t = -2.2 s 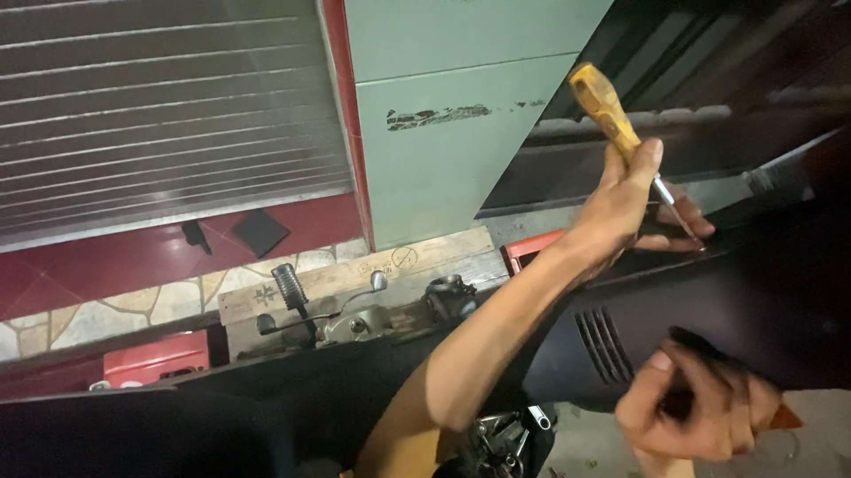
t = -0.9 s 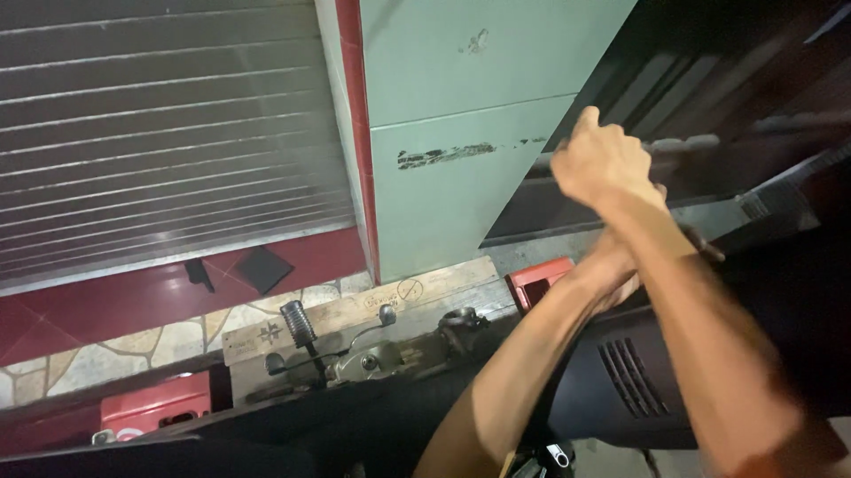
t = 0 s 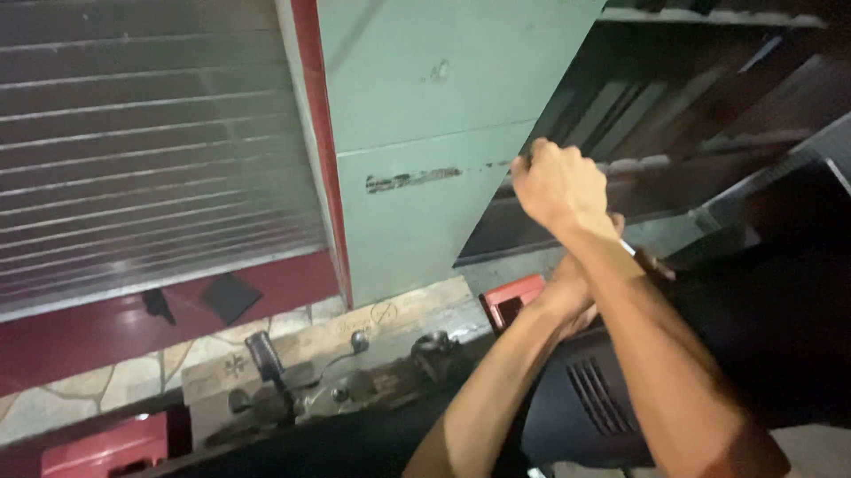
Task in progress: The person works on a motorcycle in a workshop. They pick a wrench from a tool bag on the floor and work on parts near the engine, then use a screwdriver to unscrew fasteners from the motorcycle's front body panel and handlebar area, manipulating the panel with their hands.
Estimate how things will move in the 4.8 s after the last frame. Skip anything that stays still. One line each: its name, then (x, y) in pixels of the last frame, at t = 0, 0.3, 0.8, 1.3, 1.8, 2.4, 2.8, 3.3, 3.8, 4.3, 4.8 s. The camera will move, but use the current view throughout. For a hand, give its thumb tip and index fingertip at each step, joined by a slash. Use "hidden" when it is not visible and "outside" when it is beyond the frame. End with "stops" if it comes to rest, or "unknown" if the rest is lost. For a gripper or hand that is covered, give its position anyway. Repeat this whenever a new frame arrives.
yellow-handled screwdriver: (596, 219) (597, 223) (584, 223) (585, 211) (588, 203) (574, 202) (587, 198) (619, 216) (612, 191) (636, 175) (619, 179)
left hand: (620, 244)/(632, 243) (622, 233)/(636, 250) (626, 243)/(583, 205) (610, 229)/(612, 216) (588, 207)/(608, 199) (608, 218)/(590, 197) (628, 256)/(630, 229) (642, 261)/(645, 254) (653, 259)/(655, 236) (661, 262)/(665, 240) (644, 251)/(652, 234)
right hand: (517, 159)/(538, 163) (519, 180)/(539, 181) (511, 184)/(521, 196) (539, 171)/(554, 143) (542, 157)/(551, 156) (541, 183)/(557, 151) (566, 152)/(564, 121) (560, 156)/(587, 100) (552, 133)/(572, 117) (606, 85)/(609, 86) (570, 106)/(587, 110)

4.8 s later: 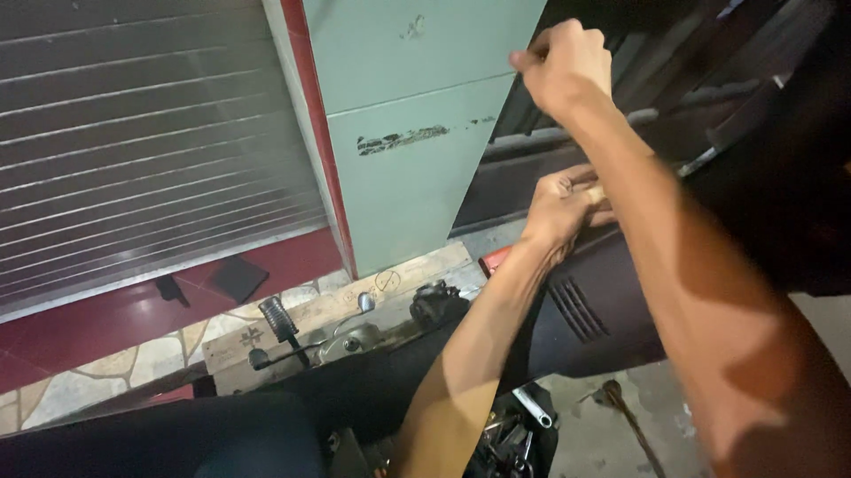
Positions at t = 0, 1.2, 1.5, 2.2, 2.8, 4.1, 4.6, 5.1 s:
yellow-handled screwdriver: (574, 117) (554, 135) (550, 144) (555, 137) (555, 154) (578, 143) (565, 142) (564, 150)
left hand: (608, 181)/(615, 165) (607, 191)/(619, 178) (612, 183)/(615, 186) (613, 196)/(593, 188) (604, 221)/(607, 184) (615, 221)/(621, 201) (608, 227)/(620, 203) (611, 233)/(614, 190)
right hand: (516, 55)/(534, 57) (467, 86)/(488, 104) (466, 111)/(486, 87) (484, 96)/(523, 69) (504, 80)/(521, 97) (536, 99)/(563, 58) (533, 62)/(519, 106) (506, 66)/(548, 49)

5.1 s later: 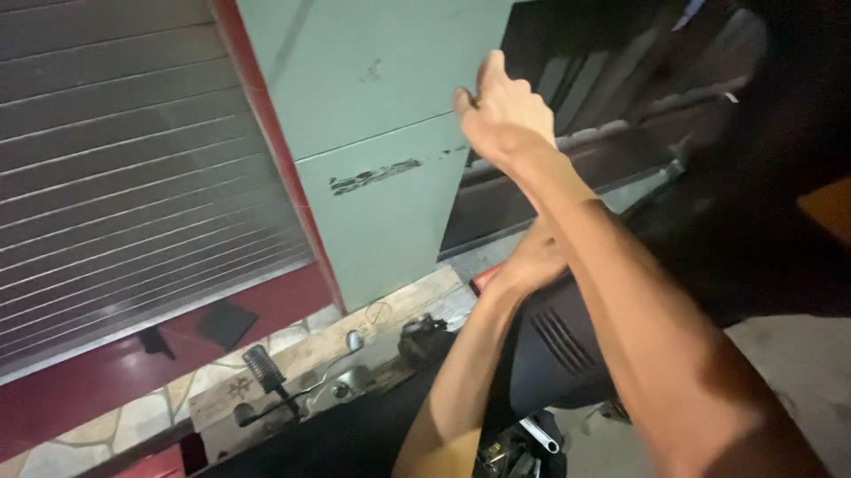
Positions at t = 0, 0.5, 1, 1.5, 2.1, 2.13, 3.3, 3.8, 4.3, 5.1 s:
yellow-handled screwdriver: (529, 162) (519, 164) (531, 182) (518, 166) (528, 171) (527, 168) (492, 163) (505, 141) (521, 151) (535, 160)
left hand: (590, 237)/(588, 194) (581, 217)/(587, 199) (580, 202)/(580, 196) (583, 213)/(583, 200) (577, 213)/(571, 192) (577, 215)/(573, 196) (516, 176)/(518, 169) (568, 197)/(560, 166) (587, 232)/(595, 202) (615, 220)/(603, 195)
right hand: (456, 90)/(496, 69) (447, 83)/(464, 111) (443, 125)/(456, 144) (443, 134)/(454, 128) (453, 132)/(465, 123) (450, 128)/(462, 125) (444, 127)/(458, 121) (462, 130)/(466, 100) (453, 106)/(471, 91) (475, 105)/(497, 107)

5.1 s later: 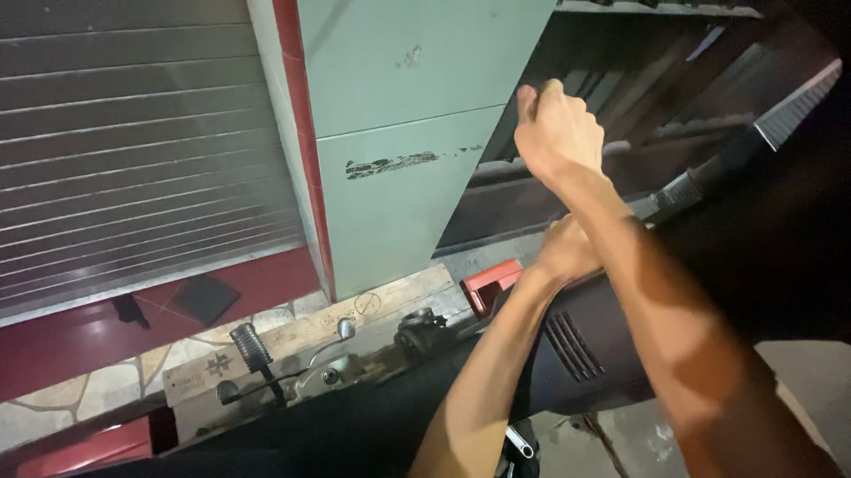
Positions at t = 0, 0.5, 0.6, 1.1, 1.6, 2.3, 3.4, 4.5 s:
yellow-handled screwdriver: (569, 162) (552, 154) (551, 156) (563, 145) (571, 161) (564, 144) (556, 135) (563, 141)
left hand: (626, 238)/(617, 212) (607, 254)/(622, 233) (616, 248)/(619, 219) (631, 245)/(638, 225) (630, 247)/(637, 236) (637, 230)/(634, 209) (616, 230)/(615, 194) (624, 228)/(618, 174)
right hand: (524, 91)/(544, 99) (531, 85)/(529, 107) (520, 84)/(526, 111) (541, 66)/(546, 87) (531, 92)/(541, 98) (524, 80)/(525, 77) (515, 100)/(521, 62) (515, 94)/(525, 87)

